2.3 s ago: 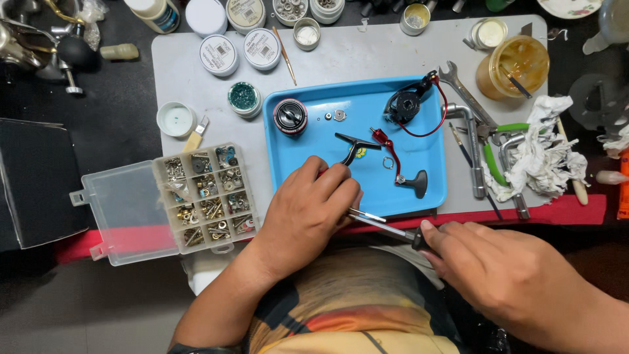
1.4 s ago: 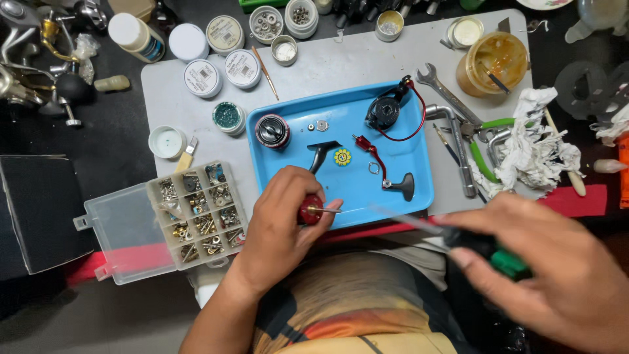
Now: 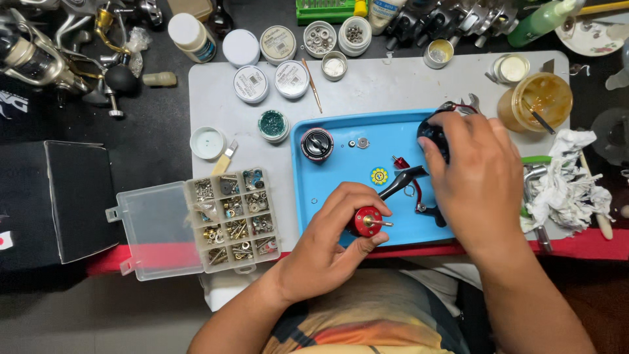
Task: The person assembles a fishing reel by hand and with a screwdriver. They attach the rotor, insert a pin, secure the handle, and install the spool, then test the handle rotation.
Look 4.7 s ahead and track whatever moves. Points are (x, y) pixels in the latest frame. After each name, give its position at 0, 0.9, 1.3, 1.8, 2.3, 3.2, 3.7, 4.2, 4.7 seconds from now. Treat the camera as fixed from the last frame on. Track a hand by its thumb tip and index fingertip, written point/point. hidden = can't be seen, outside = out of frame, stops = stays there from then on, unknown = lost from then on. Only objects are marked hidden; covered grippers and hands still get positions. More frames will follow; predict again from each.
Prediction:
black and red fishing reel body: (364, 218) (372, 225) (372, 225) (373, 227) (371, 226) (366, 226) (357, 226) (312, 206) (304, 204)
black rotor with red bail wire: (436, 136) (483, 205) (456, 206) (421, 222) (418, 225) (399, 244) (385, 241) (315, 203) (306, 202)
left hand: (382, 232)/(386, 214) (384, 241)/(384, 211) (386, 245)/(387, 211) (389, 247)/(390, 211) (387, 248)/(391, 210) (352, 249)/(390, 204) (359, 249)/(379, 213) (313, 227)/(312, 187) (303, 223)/(307, 188)
right hand: (424, 143)/(436, 128) (517, 211)/(489, 200) (478, 226)/(487, 213) (421, 249)/(449, 231) (416, 254)/(443, 231) (378, 265)/(391, 230) (384, 278)/(387, 221) (392, 198)/(394, 185) (373, 145)/(372, 135)

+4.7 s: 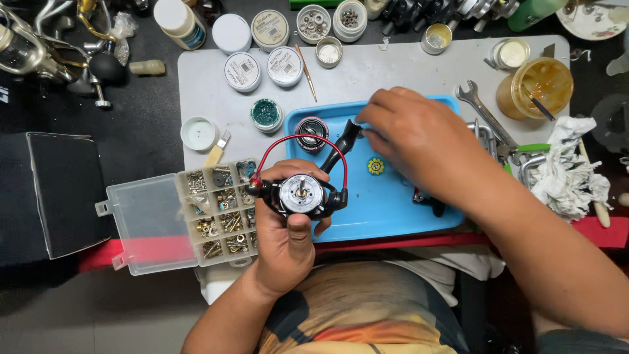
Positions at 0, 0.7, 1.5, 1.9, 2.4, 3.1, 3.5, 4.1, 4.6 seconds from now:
black and red fishing reel body: (299, 197) (336, 204) (356, 225) (358, 231) stops
black rotor with red bail wire: (301, 195) (349, 202) (380, 224) (383, 228) (382, 226) stops
small metal rotor nut: hidden hidden (447, 217) (423, 229) hidden hidden hidden hidden hidden
left hand: (297, 216)/(301, 180) (345, 222)/(346, 185) (381, 245)/(377, 209) (387, 251)/(381, 212) (391, 254)/(385, 212) (390, 250)/(385, 209) (389, 249)/(384, 211) stops
right hand: (369, 135)/(368, 125) (418, 213)/(418, 200) (451, 228)/(454, 211) (426, 244)/(425, 230) (408, 239)/(410, 229) (400, 232)/(409, 223) (400, 236)/(398, 221) (409, 240)/(400, 234) (399, 236)/(405, 227)

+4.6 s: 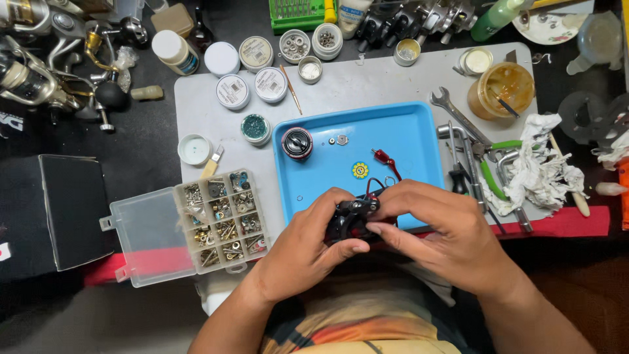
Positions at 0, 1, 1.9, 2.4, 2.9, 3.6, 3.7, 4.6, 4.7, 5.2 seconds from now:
black and red fishing reel body: (337, 227) (337, 240) (358, 275) (348, 231) (316, 234) (332, 220) (331, 219) (335, 244) (336, 245) (318, 221)
black rotor with red bail wire: (356, 218) (360, 234) (368, 257) (334, 212) (311, 231) (353, 221) (352, 219) (352, 249) (351, 250) (324, 221)
small metal rotor nut: hidden hidden hidden (329, 204) (311, 230) (355, 219) hidden hidden hidden (325, 219)
bunch of bent steel socket wrenches: (468, 157) (468, 157) (468, 157) (468, 157) (494, 159) (424, 241) (417, 238) (400, 270) (401, 269) (493, 193)
left hand: (366, 244)/(359, 211) (368, 258)/(364, 225) (371, 231)/(377, 253) (322, 227)/(345, 194) (326, 256)/(323, 220) (359, 218)/(363, 191) (361, 221)/(360, 189) (370, 260)/(377, 229) (370, 262)/(377, 233) (345, 234)/(337, 200)
right hand: (373, 229)/(377, 220) (400, 262)/(391, 252) (414, 281)/(402, 267) (481, 171)/(484, 159) (492, 166)/(493, 149) (426, 257)/(424, 222) (418, 254)/(414, 219) (408, 279)/(397, 247) (407, 280)/(395, 253) (486, 198)/(489, 186)

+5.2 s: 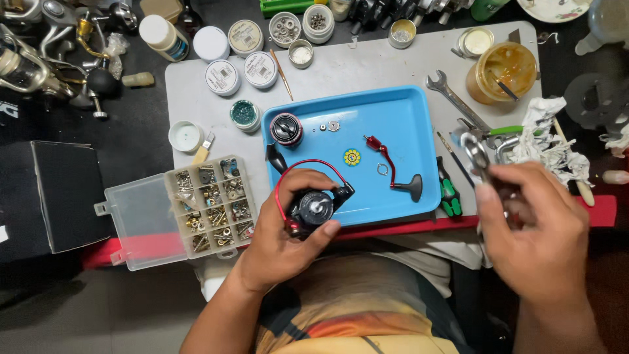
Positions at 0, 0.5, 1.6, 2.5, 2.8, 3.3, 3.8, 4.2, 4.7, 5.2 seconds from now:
black and red fishing reel body: (308, 208) (302, 201) (309, 209) (328, 210) (328, 211) (326, 212) (336, 225) (338, 224) (340, 226) (335, 219)
black rotor with red bail wire: (314, 208) (304, 207) (310, 214) (340, 213) (340, 212) (339, 213) (344, 230) (345, 229) (345, 231) (341, 225)
small metal rotor nut: (316, 206) (303, 207) (312, 213) (343, 214) (343, 213) (342, 213) hidden hidden hidden (342, 225)
bunch of bent steel socket wrenches: (486, 179) (432, 146) stops
thin metal retainer ring: (382, 169) (382, 169) (405, 178) (353, 219) (349, 215) (346, 214) (353, 233) (352, 234) (353, 236) (347, 227)
left hand: (335, 222)/(328, 188) (304, 260)/(295, 175) (282, 247)/(318, 178) (361, 221)/(358, 186) (362, 219)/(357, 186) (361, 221)/(356, 188) (367, 249)/(366, 218) (365, 248)/(365, 219) (362, 252)/(363, 222) (362, 235)/(369, 204)
right hand: (485, 186)/(489, 173) (434, 161)/(444, 147) (409, 183)/(407, 174) (363, 220)/(354, 214) (362, 217)/(358, 211) (354, 215)/(357, 213) (358, 246)/(354, 226) (357, 241)/(358, 227) (355, 247)/(357, 224) (425, 218)/(414, 170)

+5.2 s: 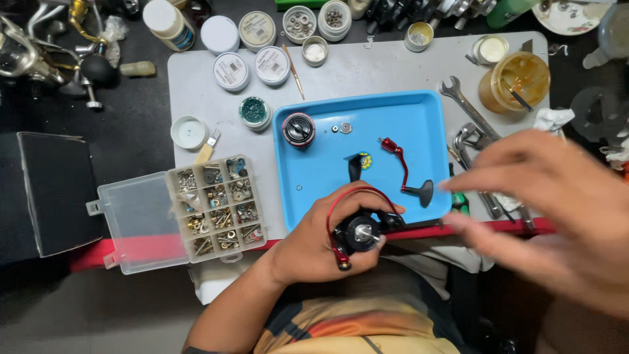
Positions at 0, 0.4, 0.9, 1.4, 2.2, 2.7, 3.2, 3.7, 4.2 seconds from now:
black and red fishing reel body: (356, 226) (349, 215) (346, 217) (350, 230) (356, 235) (355, 234) (335, 213) (298, 201) (302, 202)
black rotor with red bail wire: (362, 233) (353, 222) (354, 221) (358, 236) (363, 239) (362, 238) (340, 217) (300, 200) (308, 204)
small metal rotor nut: (363, 233) (353, 222) (355, 221) hidden hidden hidden (341, 216) (300, 199) (308, 204)
bunch of bent steel socket wrenches: (464, 155) (475, 156) (486, 219) (404, 247) (405, 247) (405, 244) (521, 181) (469, 155) (474, 168)
thin metal retainer ring: (363, 233) (353, 222) (355, 221) hidden hidden hidden (341, 216) (300, 199) (308, 204)
left hand: (383, 243)/(392, 212) (387, 219)/(389, 210) (381, 215)/(386, 206) (383, 239)/(392, 226) (382, 245)/(394, 232) (386, 237)/(393, 229) (378, 217)/(372, 202) (343, 192)/(321, 172) (347, 196)/(328, 175)
right hand: (453, 229)/(445, 180) (470, 179)/(477, 155) (477, 237)/(467, 199) (421, 249)/(405, 226) (421, 248)/(399, 226) (422, 245)/(401, 226) (531, 187)/(516, 177) (466, 165)/(478, 156) (357, 196)/(357, 193)

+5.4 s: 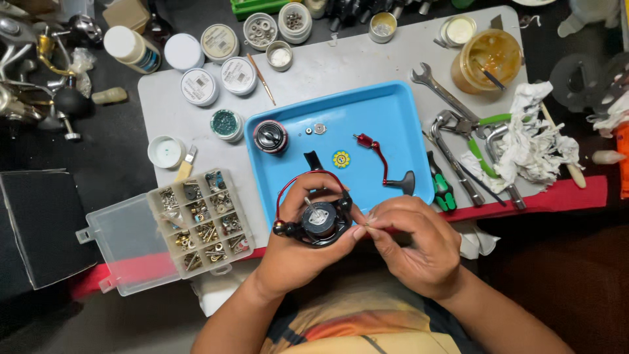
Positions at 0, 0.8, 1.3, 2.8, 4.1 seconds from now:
green and black screwdriver: (438, 179) (441, 183) (464, 229) (430, 237) (450, 237)
black and red fishing reel body: (319, 218) (304, 216) (297, 219) (311, 228) (319, 230)
black rotor with red bail wire: (319, 219) (306, 218) (298, 220) (315, 229) (327, 233)
small metal rotor nut: (318, 217) (305, 215) (298, 218) (315, 226) (327, 233)
thin metal retainer ring: (318, 217) (305, 215) (298, 218) (315, 226) (327, 233)
tiny screw: (368, 223) hidden hidden (348, 229) (339, 233)
left hand: (362, 230)/(341, 195) (344, 216)/(323, 193) (338, 221)/(317, 195) (345, 232)/(340, 208) (363, 254)/(352, 209)
right hand: (372, 228)/(376, 220) (437, 205)/(437, 163) (462, 240)/(468, 214) (436, 250)/(428, 227) (456, 242)/(442, 225)

